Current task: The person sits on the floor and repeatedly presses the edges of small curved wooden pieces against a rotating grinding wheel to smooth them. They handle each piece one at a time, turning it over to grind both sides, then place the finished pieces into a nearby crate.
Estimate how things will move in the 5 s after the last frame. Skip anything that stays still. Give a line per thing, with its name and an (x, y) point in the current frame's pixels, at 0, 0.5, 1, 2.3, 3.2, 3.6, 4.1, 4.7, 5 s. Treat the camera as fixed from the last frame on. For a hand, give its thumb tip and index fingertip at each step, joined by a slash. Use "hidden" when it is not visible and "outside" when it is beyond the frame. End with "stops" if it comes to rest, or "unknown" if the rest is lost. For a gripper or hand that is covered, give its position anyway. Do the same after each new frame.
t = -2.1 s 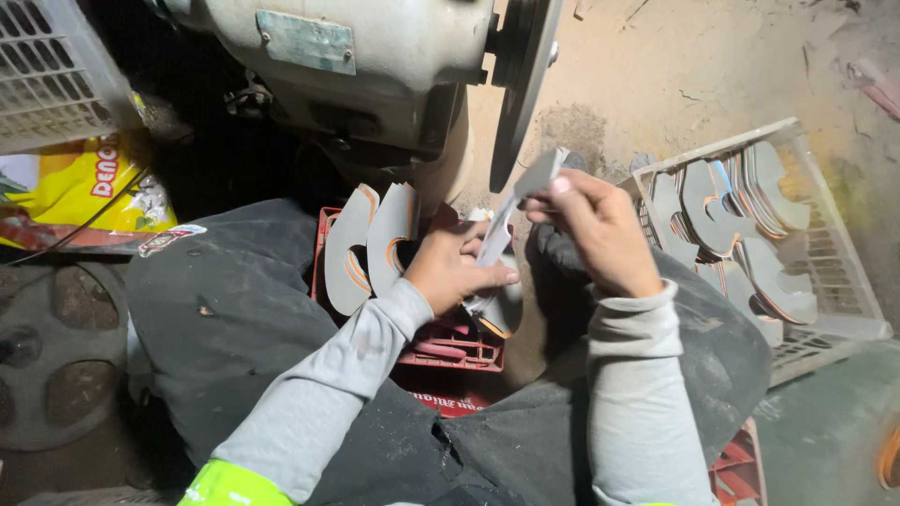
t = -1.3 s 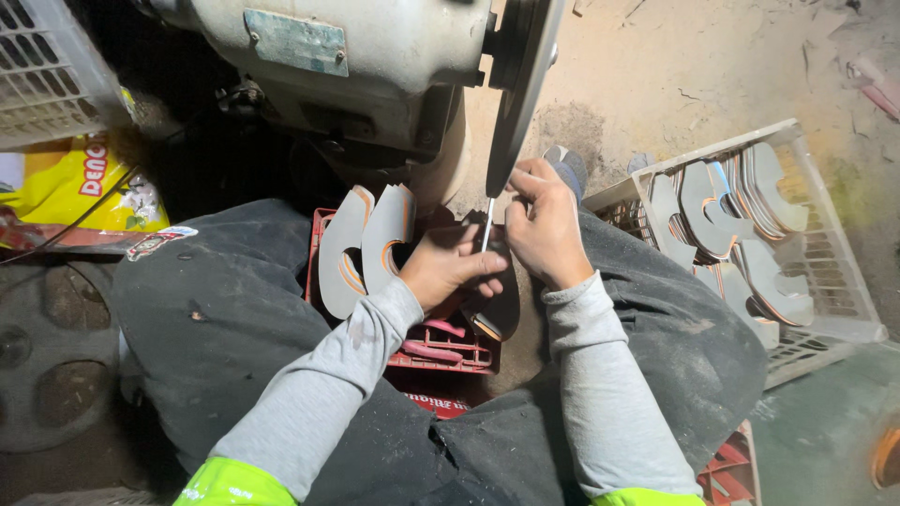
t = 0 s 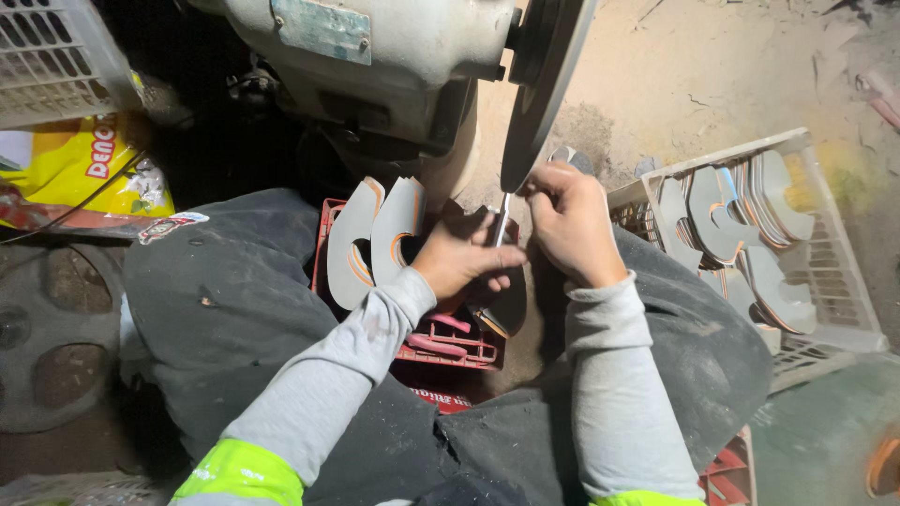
white curved piece: (505, 211) (502, 209) (508, 208) (502, 212) (538, 190) (513, 188) (511, 214) (505, 192) (501, 219)
left hand: (520, 255)/(517, 233) (513, 246)/(508, 238) (509, 286)/(492, 233) (517, 251)/(512, 235) (522, 271)/(510, 216) (502, 237)/(503, 199) (480, 274)/(482, 233) (503, 220)/(510, 197) (490, 282)/(489, 248)
right hand: (541, 194)/(522, 181) (537, 187)/(515, 175) (549, 208)/(527, 203) (535, 193)/(515, 182) (535, 214)/(555, 205) (532, 174)/(519, 148) (542, 224)/(515, 200) (519, 160)/(504, 132) (524, 224)/(506, 199)

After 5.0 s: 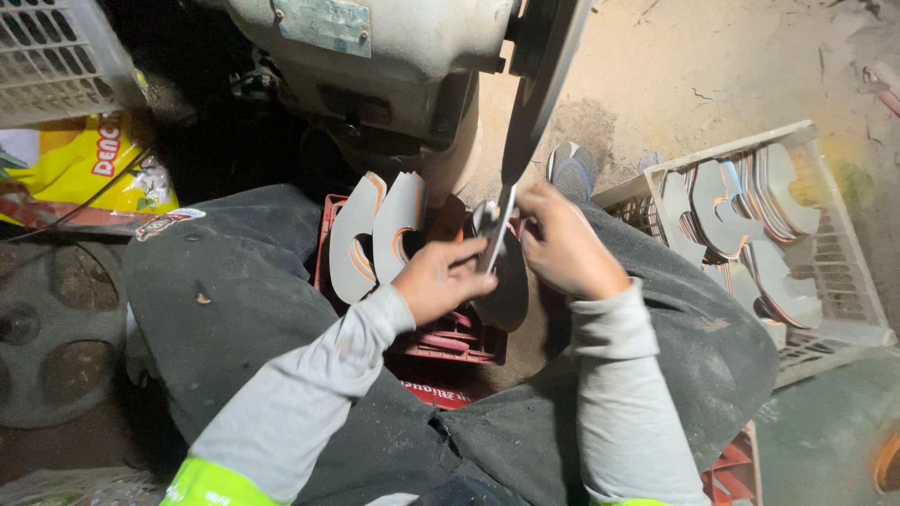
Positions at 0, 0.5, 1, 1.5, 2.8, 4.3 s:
white curved piece: (502, 221) (523, 222) (516, 208) (527, 247) (522, 209) (512, 227)
orange curved piece: (446, 225) (446, 225) (446, 225) (446, 225) hidden (446, 275)
left hand: (490, 284)/(489, 249) (489, 284)/(485, 239) (506, 246)/(513, 225) (507, 323)/(500, 277) (508, 269)/(512, 239) (467, 249)/(448, 210)
right hand: (525, 225)/(507, 201) (550, 234)/(534, 214) (529, 204)/(516, 162) (537, 246)/(535, 229) (534, 197)/(528, 169) (538, 232)/(546, 226)

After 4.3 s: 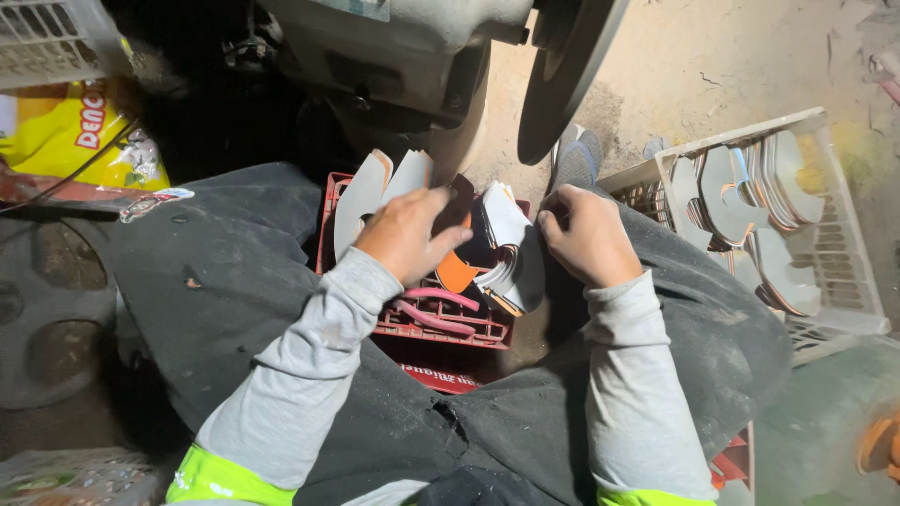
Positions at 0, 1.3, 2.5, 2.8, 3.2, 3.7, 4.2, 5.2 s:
orange curved piece: (450, 253) (543, 256) (570, 215) (572, 176) (562, 166) (576, 184) (568, 162) (581, 156)
left hand: (468, 229)/(449, 189) (505, 261)/(524, 270) (519, 261)/(508, 220) (524, 230)/(519, 191) (522, 200)/(522, 195) (510, 253)/(507, 212) (527, 197)/(520, 196) (538, 194)/(523, 192)
right hand: (541, 214)/(548, 208) (575, 238)/(567, 229) (569, 190)/(550, 170) (560, 166)/(551, 140) (553, 140)/(541, 112) (575, 178)/(557, 161) (549, 142)/(539, 102) (556, 135)/(544, 94)

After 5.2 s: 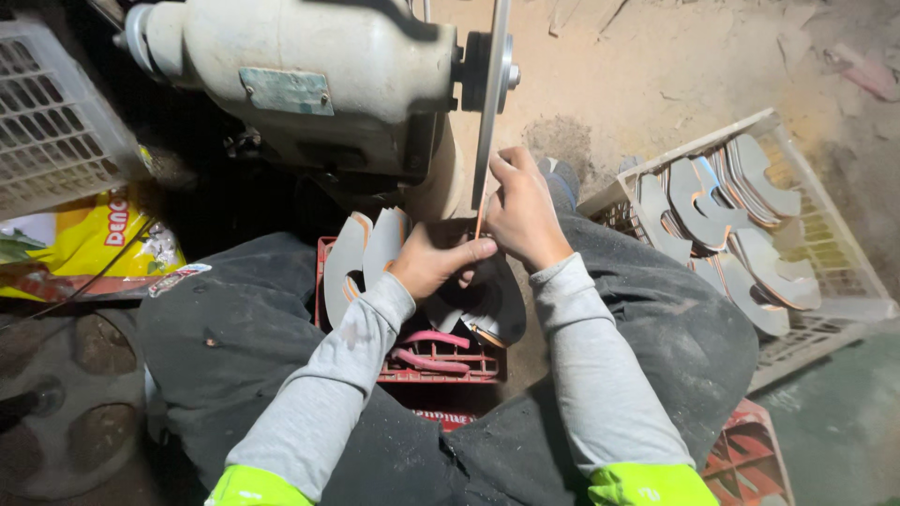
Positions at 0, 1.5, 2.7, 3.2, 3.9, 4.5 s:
orange curved piece: (480, 222) (475, 229) (463, 228) (463, 257) (460, 254) (463, 242)
left hand: (489, 246)/(479, 245) (493, 260)/(490, 223) (478, 258)/(476, 235) (469, 328)/(458, 264) (466, 313)/(476, 269) (479, 287)/(482, 252)
right hand: (501, 191)/(485, 158) (507, 197)/(486, 169) (493, 194)/(473, 175) (495, 248)/(477, 241) (487, 242)/(469, 224) (490, 213)/(475, 197)

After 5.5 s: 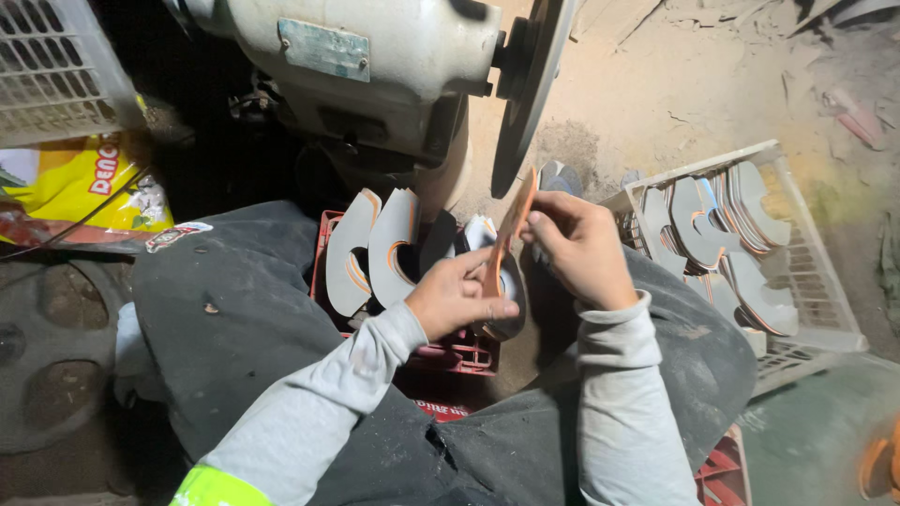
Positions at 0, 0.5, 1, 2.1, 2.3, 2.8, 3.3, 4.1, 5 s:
orange curved piece: (512, 228) (499, 253) (523, 240) (510, 219) (493, 231) (508, 221) (500, 239) (495, 237) (491, 238)
left hand: (508, 310)/(511, 253) (488, 327)/(478, 249) (503, 305)/(497, 242) (490, 286)/(491, 247) (483, 285)/(494, 256) (487, 292)/(497, 257) (485, 306)/(490, 270) (486, 302)/(487, 263) (479, 302)/(482, 262)
right hand: (532, 217)/(524, 198) (527, 256)/(512, 222) (533, 218)/(533, 215) (528, 216)/(515, 201) (512, 210)/(505, 201) (529, 219)/(516, 206) (524, 233)/(507, 216) (520, 240)/(495, 219) (511, 242)/(497, 224)

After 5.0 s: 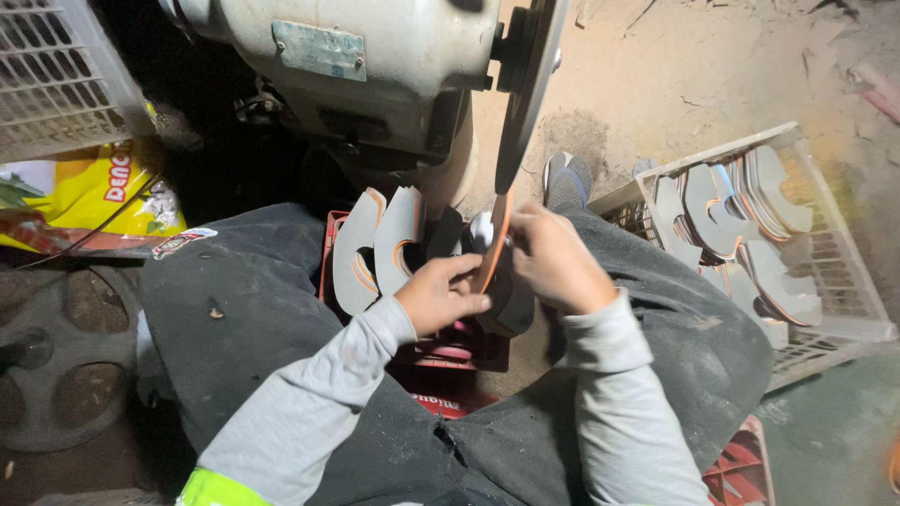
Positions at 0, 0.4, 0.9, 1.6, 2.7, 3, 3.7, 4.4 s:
orange curved piece: (498, 236) (502, 216) (504, 233) (507, 216) (502, 215) (493, 214) stops
left hand: (487, 302)/(490, 261) (505, 250)/(511, 223) (491, 300)/(494, 259) (503, 252)/(507, 239) (517, 243)/(514, 217) (509, 244)/(509, 224) (511, 255)/(515, 233) (507, 254)/(506, 227)
right hand: (518, 241)/(503, 222) (528, 191)/(517, 179) (526, 237)/(508, 221) (525, 202)/(509, 168) (535, 179)/(517, 151) (532, 191)/(505, 161) (536, 193)/(515, 173) (536, 189)/(509, 154)

